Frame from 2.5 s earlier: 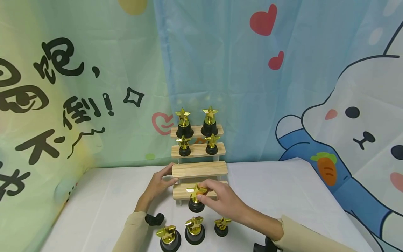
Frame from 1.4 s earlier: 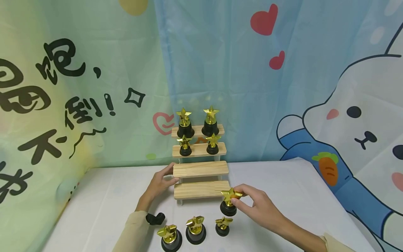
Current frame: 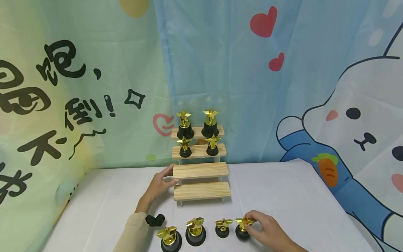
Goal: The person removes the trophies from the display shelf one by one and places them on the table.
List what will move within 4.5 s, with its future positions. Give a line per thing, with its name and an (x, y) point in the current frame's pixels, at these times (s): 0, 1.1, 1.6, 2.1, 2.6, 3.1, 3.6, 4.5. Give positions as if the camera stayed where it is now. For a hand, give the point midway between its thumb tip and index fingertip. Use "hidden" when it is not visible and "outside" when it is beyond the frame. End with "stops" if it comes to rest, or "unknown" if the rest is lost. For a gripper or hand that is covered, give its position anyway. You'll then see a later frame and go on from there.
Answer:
right hand: (248, 219) (248, 222) (248, 219) (247, 167) (227, 140) (220, 139) (221, 140) (218, 143)

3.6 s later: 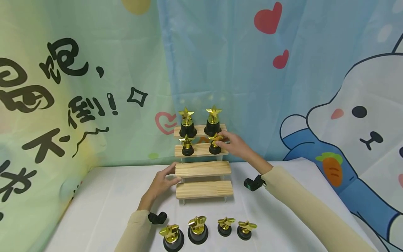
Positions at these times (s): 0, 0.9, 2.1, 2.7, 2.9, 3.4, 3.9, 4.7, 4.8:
small gold star trophy with black base: (215, 145) (212, 148) (201, 177) (193, 205) (192, 211) (189, 227) (181, 241) (178, 248) (177, 249)
right hand: (223, 139) (221, 142) (210, 170) (202, 196) (201, 202) (198, 216) (191, 235) (183, 250) (182, 251)

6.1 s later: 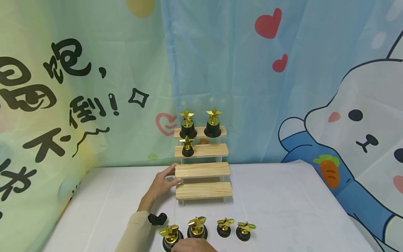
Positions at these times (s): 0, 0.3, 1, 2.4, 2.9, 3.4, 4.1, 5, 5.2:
small gold star trophy with black base: (188, 147) (188, 147) (188, 147) (188, 147) (187, 147) (188, 147) (188, 149) (192, 170) (194, 179)
right hand: outside outside (189, 240) (203, 144) (198, 146) (196, 152) (197, 153) (199, 169) (200, 180)

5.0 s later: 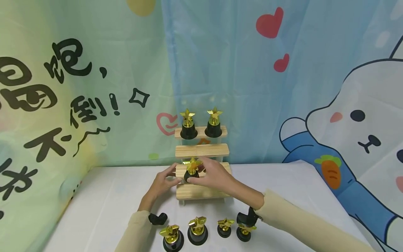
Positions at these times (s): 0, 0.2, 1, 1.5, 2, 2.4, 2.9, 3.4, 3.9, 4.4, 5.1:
small gold star trophy with black base: (192, 170) (195, 179) (199, 220) (201, 229) (202, 242) (201, 247) (204, 248) (205, 248) (205, 249) (204, 249) (202, 250)
right hand: (199, 169) (200, 180) (204, 219) (206, 227) (208, 236) (209, 244) (208, 246) (206, 248) (206, 247) (207, 248) (218, 240)

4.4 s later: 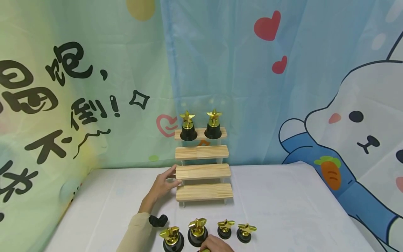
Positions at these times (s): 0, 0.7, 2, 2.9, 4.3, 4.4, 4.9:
right hand: (207, 250) (218, 241) (229, 163) (235, 140) (221, 126) stops

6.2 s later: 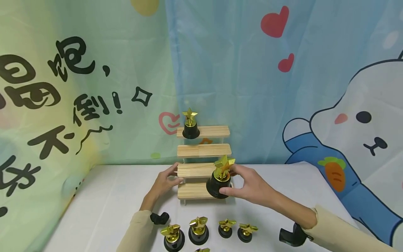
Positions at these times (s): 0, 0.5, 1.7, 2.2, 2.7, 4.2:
large gold star trophy with black base: (220, 178) (223, 194) (227, 236) (226, 242) hidden (224, 248)
right hand: (227, 178) (228, 192) (231, 233) (233, 240) unknown

